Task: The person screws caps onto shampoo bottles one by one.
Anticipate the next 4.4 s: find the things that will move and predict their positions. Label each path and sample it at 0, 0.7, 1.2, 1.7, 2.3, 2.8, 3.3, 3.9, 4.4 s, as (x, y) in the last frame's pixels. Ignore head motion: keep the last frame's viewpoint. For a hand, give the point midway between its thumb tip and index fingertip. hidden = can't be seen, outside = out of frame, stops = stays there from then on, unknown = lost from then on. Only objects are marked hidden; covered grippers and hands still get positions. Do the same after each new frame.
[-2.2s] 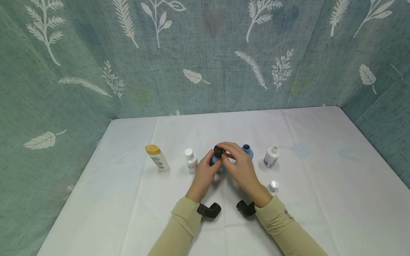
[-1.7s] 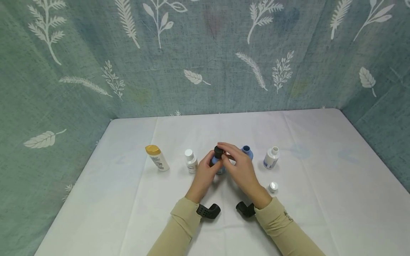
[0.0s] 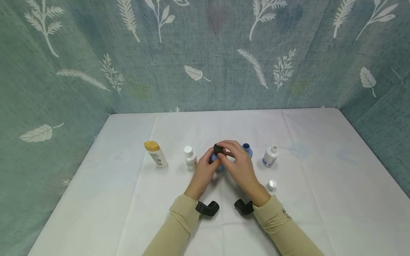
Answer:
right hand: (210, 149) (210, 151) (211, 150) (211, 149) (212, 149) (211, 149) (210, 149) (212, 147) (218, 145)

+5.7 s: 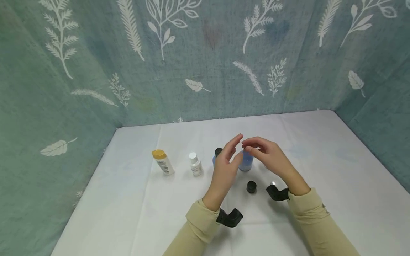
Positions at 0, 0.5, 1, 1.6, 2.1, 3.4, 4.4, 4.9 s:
black bottle cap: (252, 187) (252, 187) (252, 187) (252, 187) (249, 187) (254, 174) (255, 148) (248, 147)
left hand: (233, 143) (237, 145) (238, 149) (240, 153) (241, 152) (244, 156) stops
right hand: (237, 146) (249, 153) (251, 159) (244, 173) (237, 184) (247, 171) (249, 145) (240, 144)

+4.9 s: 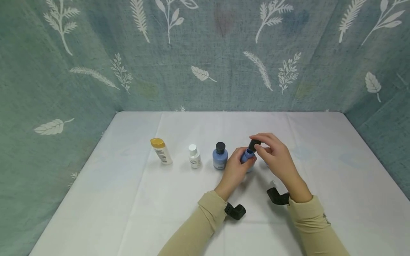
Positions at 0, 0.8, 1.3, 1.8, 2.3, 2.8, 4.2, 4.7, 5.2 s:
right hand: (245, 142) (242, 146) stops

